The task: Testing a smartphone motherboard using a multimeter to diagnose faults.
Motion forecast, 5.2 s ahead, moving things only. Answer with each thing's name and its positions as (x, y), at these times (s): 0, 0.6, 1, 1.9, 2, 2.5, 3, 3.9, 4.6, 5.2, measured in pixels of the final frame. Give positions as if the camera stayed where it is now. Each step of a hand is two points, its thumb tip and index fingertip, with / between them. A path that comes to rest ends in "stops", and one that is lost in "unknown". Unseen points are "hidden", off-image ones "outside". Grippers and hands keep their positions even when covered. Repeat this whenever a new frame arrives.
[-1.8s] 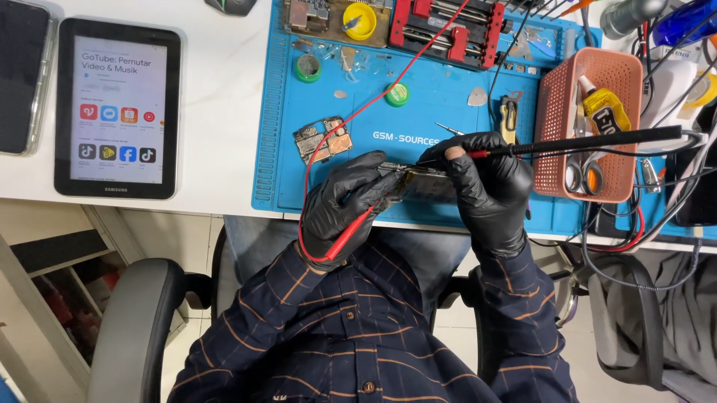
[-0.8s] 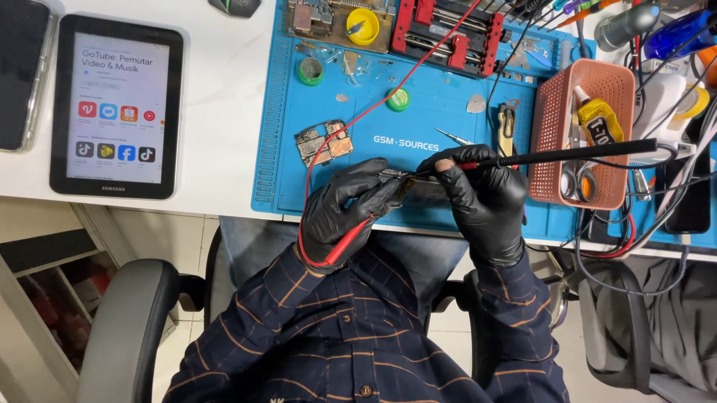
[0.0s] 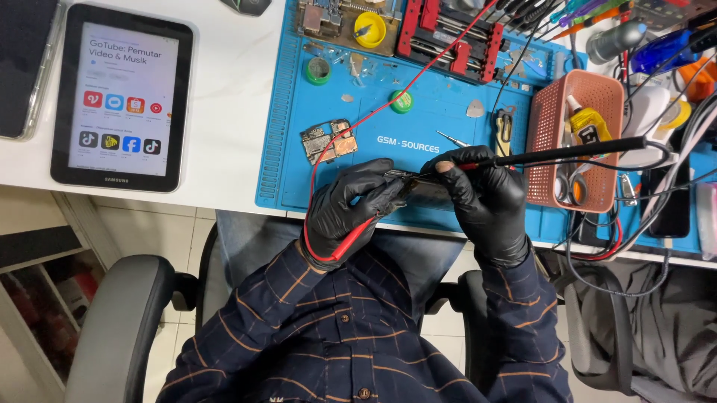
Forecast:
black multimeter probe with red tip: (549, 154) (524, 144) (522, 132) (523, 118) (522, 116) (528, 114) (528, 114) (519, 98) (504, 107) (531, 112)
left hand: (404, 192)/(397, 164) (404, 199)/(392, 179) (398, 198)/(391, 182) (391, 182)/(397, 179) (388, 184)/(398, 181) (393, 188)/(397, 183) (390, 190)/(398, 182) (389, 188)/(400, 179) (408, 194)/(398, 178) (398, 191)/(396, 172)
right hand: (438, 161)/(438, 164) (428, 164)/(425, 163) (426, 164)/(426, 157) (426, 159)/(432, 157) (426, 161)/(431, 156) (426, 162)/(430, 160) (425, 163)/(429, 158) (426, 158)/(429, 155) (416, 158)/(419, 147) (424, 157)/(424, 152)

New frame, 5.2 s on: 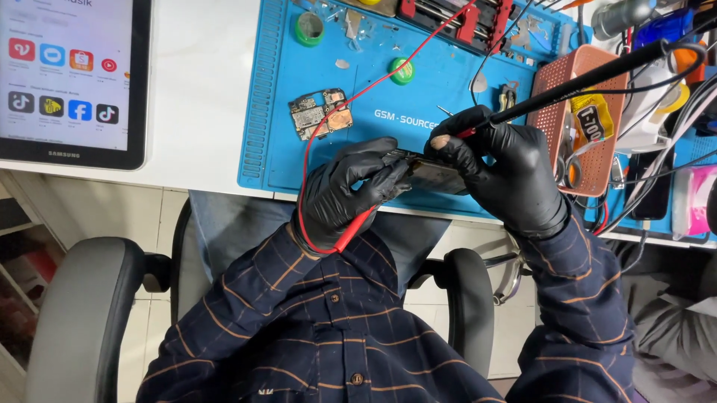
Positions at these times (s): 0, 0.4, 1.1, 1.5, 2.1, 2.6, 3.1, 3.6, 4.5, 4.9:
opened smartphone: (434, 174) (432, 173) (427, 173) (425, 172) (423, 173) (420, 161) (428, 157) (436, 156) (438, 165) (437, 159)
red multimeter probe: (356, 226) (356, 227) (355, 226) (354, 224) (355, 223) (358, 233) (361, 235) (361, 231) (355, 241) (353, 228)
black multimeter probe with red tip: (560, 92) (557, 93) (541, 99) (531, 103) (534, 132) (488, 284) (475, 277) (461, 274) (462, 289) (459, 281)
left hand: (405, 173)/(402, 152) (400, 174)/(396, 153) (404, 177)/(399, 156) (406, 178)/(400, 156) (404, 181)/(398, 160) (407, 178)/(402, 159) (394, 169)/(410, 158) (392, 167)/(410, 157) (410, 190)/(408, 167) (404, 162)/(391, 158)
right hand: (435, 137)/(435, 131) (432, 137)/(434, 134) (429, 139)/(430, 133) (425, 144)/(427, 138) (428, 145)/(428, 146) (420, 193)/(425, 179) (408, 195)/(411, 184) (426, 189)/(430, 179) (417, 215)/(420, 193) (415, 221)/(418, 194)

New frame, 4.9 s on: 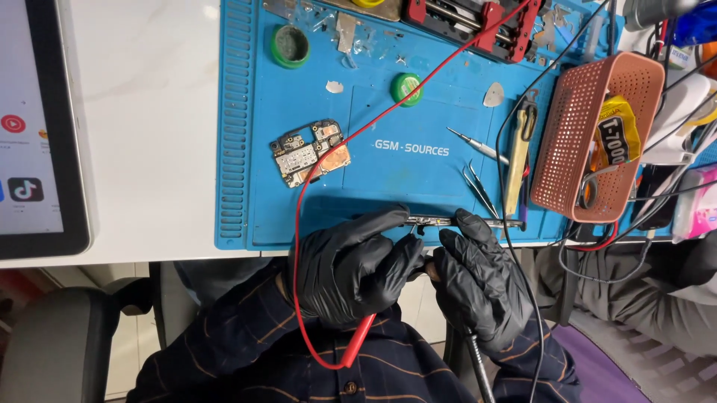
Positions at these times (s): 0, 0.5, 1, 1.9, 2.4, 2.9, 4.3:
opened smartphone: (454, 222) (455, 219) (456, 225) (452, 225) (452, 223) (456, 235) (469, 249)
red multimeter probe: (362, 331) (364, 329) (364, 338) (363, 338) (361, 334) (363, 330) (356, 303)
black multimeter probe with red tip: (476, 358) (471, 353) (458, 351) (453, 340) (455, 339) (456, 337) (444, 339)
left hand: (417, 236)/(404, 241) (418, 229)/(396, 242) (414, 248)/(415, 248) (410, 241)/(419, 252) (418, 240)/(389, 254) (409, 241)/(427, 246) (401, 239)/(424, 243)
right hand: (423, 272)/(429, 254) (412, 299)/(419, 282) (434, 283)/(433, 255) (445, 269)/(444, 231) (442, 270)/(443, 230) (429, 265)/(444, 263) (445, 290)/(452, 276)

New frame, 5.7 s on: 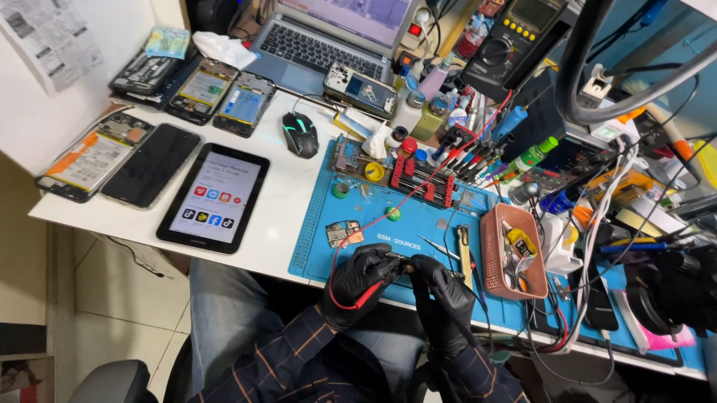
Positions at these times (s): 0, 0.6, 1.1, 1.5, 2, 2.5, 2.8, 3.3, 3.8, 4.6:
opened smartphone: (412, 264) (424, 270) (433, 274) (430, 273) (421, 273) (393, 271) (402, 276) (432, 288) (357, 283) (363, 341)
red multimeter probe: (369, 293) (372, 283) (373, 284) (371, 285) (366, 289) (339, 280) (429, 275) (535, 279) (534, 306) hidden
black multimeter probe with red tip: (426, 325) (516, 317) (498, 300) stops
left hand: (393, 273)/(398, 259) (396, 274)/(401, 265) (399, 274)/(396, 267) (396, 275)/(394, 268) (392, 277)/(394, 273) (332, 278)/(334, 273) (345, 275)/(346, 267) (420, 283)/(431, 281) (331, 269)/(356, 264) (330, 327)/(354, 327)
right hand: (414, 269)/(412, 262) (499, 307)/(498, 331) (600, 324)/(610, 306) (580, 282)/(599, 273) (543, 344)/(557, 322) (387, 284)/(391, 251) (437, 282)/(415, 262) (513, 278)/(509, 269) (505, 309)/(510, 298) (395, 282)/(394, 250)

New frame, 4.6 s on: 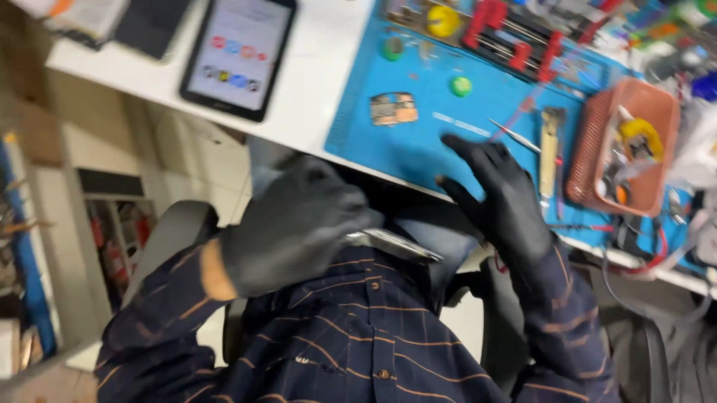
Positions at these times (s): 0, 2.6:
opened smartphone: (387, 244) (451, 134)
left hand: (350, 224)/(378, 228) (431, 152)/(437, 131)

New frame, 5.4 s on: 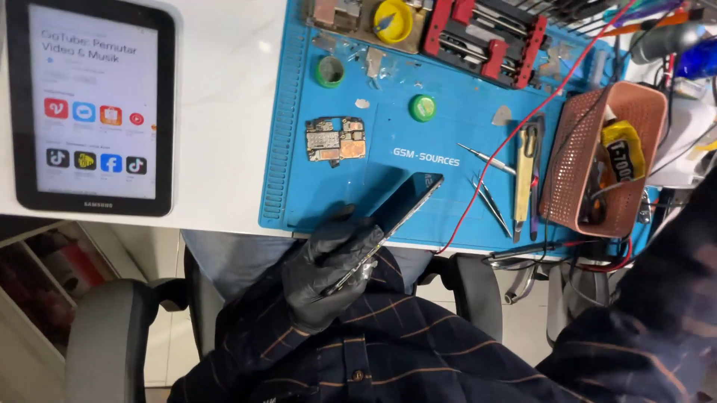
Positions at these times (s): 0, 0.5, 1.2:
opened smartphone: (392, 224) (374, 230) (396, 238)
black corded soldering iron: hidden (456, 167) (433, 152)
left hand: (374, 254)/(371, 238) (365, 246)/(365, 230) (303, 214)/(300, 201)
right hand: (648, 195)/(669, 182) (431, 151)/(440, 140) (418, 147)/(411, 136)

